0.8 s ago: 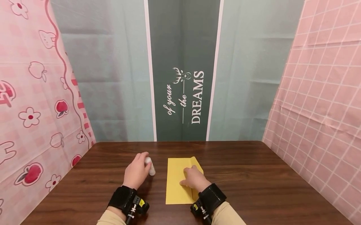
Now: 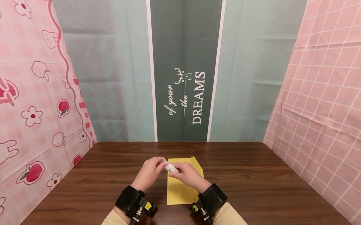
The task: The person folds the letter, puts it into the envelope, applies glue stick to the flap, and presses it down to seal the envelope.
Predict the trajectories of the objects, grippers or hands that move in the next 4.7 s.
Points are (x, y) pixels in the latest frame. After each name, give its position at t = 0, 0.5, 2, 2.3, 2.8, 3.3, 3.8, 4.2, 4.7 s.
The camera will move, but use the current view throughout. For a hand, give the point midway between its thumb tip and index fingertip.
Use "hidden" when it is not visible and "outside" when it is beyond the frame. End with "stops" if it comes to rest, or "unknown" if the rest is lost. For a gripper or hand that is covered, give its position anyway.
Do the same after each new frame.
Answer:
white glue stick: (173, 169) (174, 165) (166, 159) (165, 158) (164, 157) stops
clear plastic glue cap: (167, 166) (151, 162) (150, 181) stops
left hand: (170, 165) (154, 162) (168, 158) (165, 155) (165, 155) (165, 154) stops
right hand: (171, 175) (174, 171) (171, 168) (171, 169) (171, 168) (172, 167) (172, 165) (174, 162) (173, 162)

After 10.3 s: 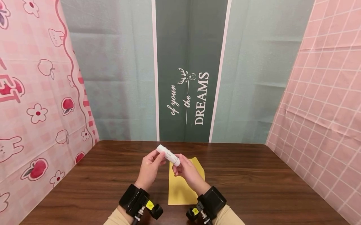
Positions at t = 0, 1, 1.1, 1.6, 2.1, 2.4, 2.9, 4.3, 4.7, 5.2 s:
white glue stick: (169, 156) (167, 155) (169, 155) (177, 160) (186, 162) (190, 165) (190, 171) stops
left hand: (168, 153) (168, 153) (170, 154) (178, 167) (183, 180) (185, 192) (187, 196) unknown
right hand: (177, 158) (178, 161) (180, 159) (183, 156) (185, 163) (191, 165) (192, 169) (191, 175) stops

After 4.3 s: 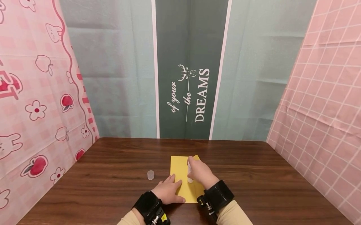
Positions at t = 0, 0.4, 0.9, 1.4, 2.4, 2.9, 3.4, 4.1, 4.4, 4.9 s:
white glue stick: (190, 170) (190, 170) (190, 170) (190, 170) (190, 169) (190, 168) (189, 167) (189, 162) stops
right hand: (191, 173) (191, 173) (191, 173) (191, 172) (191, 170) (191, 169) (191, 168) (191, 162) stops

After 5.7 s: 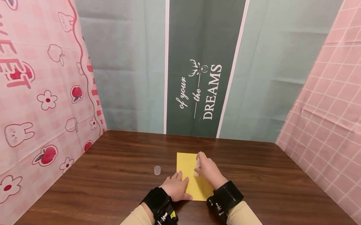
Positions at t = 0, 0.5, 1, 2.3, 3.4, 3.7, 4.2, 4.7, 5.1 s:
white glue stick: (198, 166) (199, 171) (203, 165) (201, 157) (182, 156) (173, 153) (157, 153) (153, 157) (152, 159)
right hand: (200, 167) (202, 171) (205, 165) (202, 159) (185, 167) (184, 169) stops

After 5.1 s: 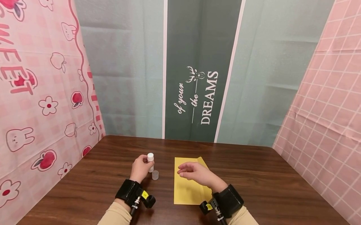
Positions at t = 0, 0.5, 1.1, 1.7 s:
left hand: (153, 162) (153, 154) (191, 185) (190, 194)
right hand: (182, 174) (196, 165) (213, 169) (200, 175)

